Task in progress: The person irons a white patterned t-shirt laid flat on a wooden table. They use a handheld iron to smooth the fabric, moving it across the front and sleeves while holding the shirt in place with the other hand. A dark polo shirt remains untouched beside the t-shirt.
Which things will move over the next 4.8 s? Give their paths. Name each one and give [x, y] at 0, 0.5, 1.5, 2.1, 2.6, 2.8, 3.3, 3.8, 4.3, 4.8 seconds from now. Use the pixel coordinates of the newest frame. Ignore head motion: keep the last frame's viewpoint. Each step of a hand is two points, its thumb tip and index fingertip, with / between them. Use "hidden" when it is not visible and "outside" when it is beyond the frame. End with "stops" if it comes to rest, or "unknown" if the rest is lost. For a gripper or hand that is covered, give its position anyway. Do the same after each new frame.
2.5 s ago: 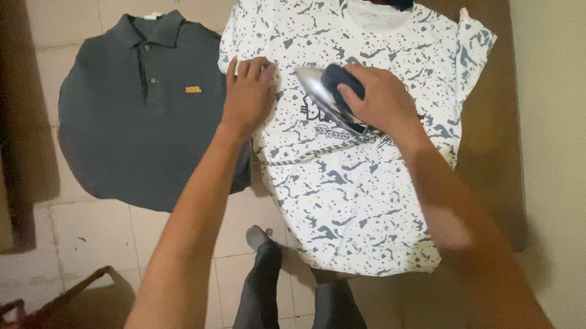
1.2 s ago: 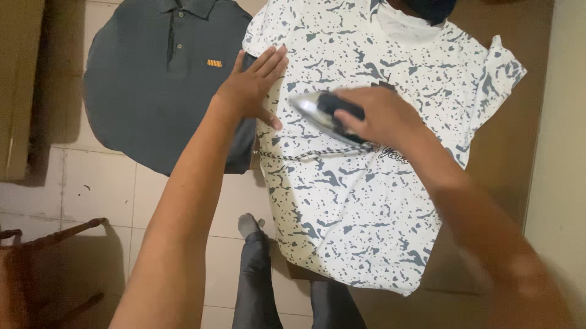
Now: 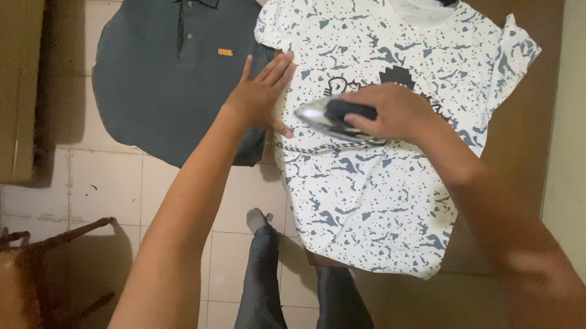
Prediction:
silver and black clothes iron: [339, 118] [337, 126] [447, 24] outside outside outside outside outside stops
white patterned t-shirt: [382, 123] [382, 123] [382, 123] [382, 123] [382, 123] [382, 123] [382, 123] [370, 29] [404, 20] [420, 8]
left hand: [288, 142]/[291, 64] [283, 147]/[290, 62] [334, 128]/[325, 104] [418, 108]/[413, 89] [463, 109]/[464, 94] [468, 106]/[470, 75] [480, 119]/[458, 95] [411, 152]/[406, 121] [385, 187]/[386, 137] [406, 197]/[398, 147]
right hand: [349, 121]/[339, 99] [341, 125]/[331, 107] [401, 90]/[415, 83] [417, 82]/[444, 70] [458, 84]/[499, 75] [477, 87]/[514, 75] [492, 98]/[510, 94] [428, 161]/[443, 146] [455, 189]/[446, 135] [489, 190]/[466, 139]

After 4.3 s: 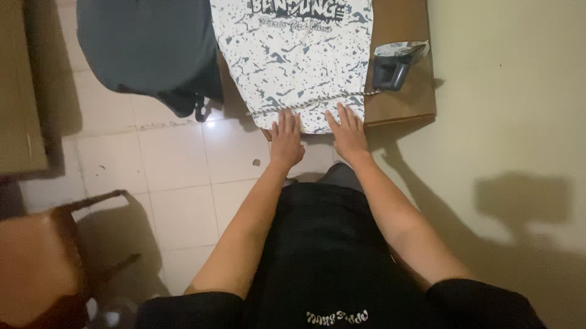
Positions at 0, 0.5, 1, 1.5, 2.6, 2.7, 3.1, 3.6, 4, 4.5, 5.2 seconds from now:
silver and black clothes iron: [396, 65] [396, 65] [396, 65] [396, 65] [328, 40] [321, 31] [294, 32] [292, 64] [272, 91] [260, 100] [262, 102]
white patterned t-shirt: [295, 29] [297, 34] [288, 43] [286, 39] [286, 75] stops
left hand: [299, 146]/[295, 115] [310, 150]/[302, 121] [311, 142]/[303, 116] [309, 131]/[305, 118] [324, 100]/[326, 63] [321, 95]/[323, 59] [290, 101]/[284, 77] [278, 127]/[270, 107] [274, 136]/[266, 116] [275, 145]/[253, 117] [274, 145]/[251, 118]
right hand: [336, 142]/[327, 111] [355, 139]/[340, 111] [335, 150]/[334, 116] [329, 131]/[338, 115] [345, 58]/[356, 58] [341, 52]/[352, 51] [329, 40]/[342, 35] [311, 60]/[323, 49] [295, 96]/[293, 84] [291, 103]/[284, 89] [292, 105]/[287, 97]

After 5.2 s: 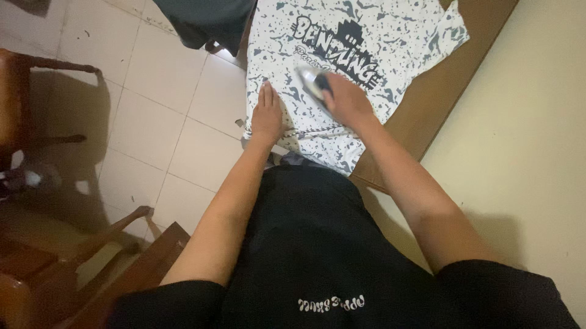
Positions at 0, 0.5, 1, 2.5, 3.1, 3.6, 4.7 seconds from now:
silver and black clothes iron: [319, 89] [316, 89] [315, 95] [304, 72] [328, 77] [327, 89] [316, 77]
left hand: [284, 124]/[272, 87] [278, 116]/[270, 83] [283, 123]/[270, 85] [269, 86]/[275, 60] [265, 81]/[273, 55] [259, 81]/[274, 54] [272, 81]/[276, 51]
right hand: [324, 94]/[321, 82] [323, 94]/[324, 74] [324, 101]/[315, 83] [311, 81]/[316, 56] [331, 75]/[352, 62] [328, 89]/[348, 79] [317, 75]/[340, 64]

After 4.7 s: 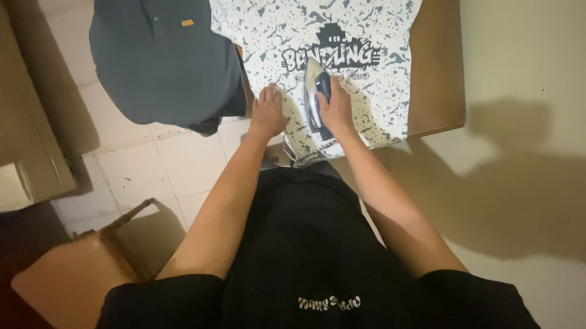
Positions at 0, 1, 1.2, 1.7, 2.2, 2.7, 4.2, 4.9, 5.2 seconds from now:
silver and black clothes iron: [318, 95] [294, 73] [293, 73] [292, 57] [291, 48] [298, 44] [291, 53] [281, 53] [281, 47]
left hand: [285, 117]/[278, 92] [256, 101]/[248, 73] [256, 98]/[251, 70] [259, 103]/[259, 71] [261, 93]/[260, 67] [260, 94]/[259, 65] [254, 59]/[254, 30] [249, 64]/[249, 27] [249, 64]/[249, 29]
right hand: [319, 93]/[334, 75] [295, 71]/[307, 54] [295, 69]/[308, 53] [295, 56]/[303, 36] [293, 48]/[304, 28] [300, 44]/[312, 22] [294, 56]/[303, 32] [283, 54]/[291, 30] [284, 49]/[289, 23]

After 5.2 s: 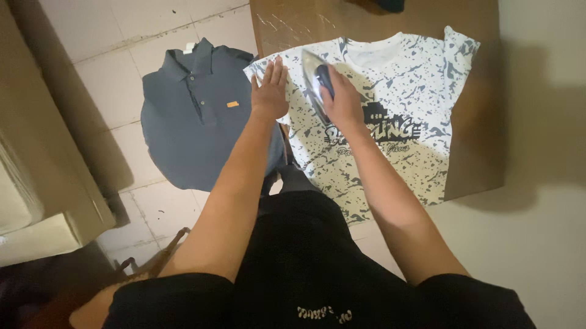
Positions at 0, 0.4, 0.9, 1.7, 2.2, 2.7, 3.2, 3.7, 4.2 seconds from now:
silver and black clothes iron: [319, 86] [314, 92] [320, 92] [301, 103] [294, 104] [293, 99] [295, 97] [298, 94] [289, 108]
left hand: [282, 100]/[284, 67] [282, 101]/[282, 66] [278, 95]/[279, 64] [266, 91]/[252, 80] [263, 98]/[255, 100] [258, 95]/[259, 97] [257, 96]/[258, 94] [245, 104]/[241, 100] [254, 102]/[240, 96]
right hand: [322, 88]/[329, 63] [317, 92]/[323, 69] [323, 96]/[330, 72] [306, 109]/[305, 85] [302, 108]/[299, 85] [300, 100]/[300, 77] [301, 96]/[302, 75] [302, 94]/[303, 72] [294, 112]/[290, 92]

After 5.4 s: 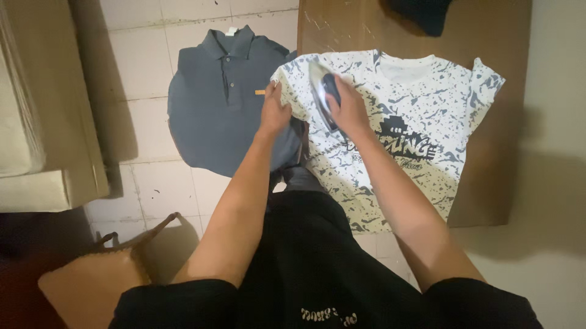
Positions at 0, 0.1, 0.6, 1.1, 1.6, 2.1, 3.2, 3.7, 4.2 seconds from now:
silver and black clothes iron: [324, 94] [319, 104] [339, 99] [345, 105] [342, 99] [344, 100] [322, 115] [319, 113] [315, 106]
white patterned t-shirt: [387, 143] [388, 144] [385, 140] [389, 146] [392, 144] [400, 144] [400, 150] [398, 154] [397, 149]
left hand: [286, 105]/[278, 83] [286, 105]/[277, 83] [289, 99]/[282, 76] [311, 114]/[313, 99] [310, 115]/[314, 96] [301, 88]/[289, 83] [278, 94]/[276, 93] [277, 94]/[277, 92] [280, 98]/[276, 93]
right hand: [328, 95]/[336, 74] [324, 108]/[325, 85] [342, 101]/[352, 81] [346, 107]/[358, 85] [347, 102]/[356, 82] [350, 102]/[359, 81] [329, 119]/[332, 96] [326, 115]/[330, 92] [321, 105]/[326, 83]

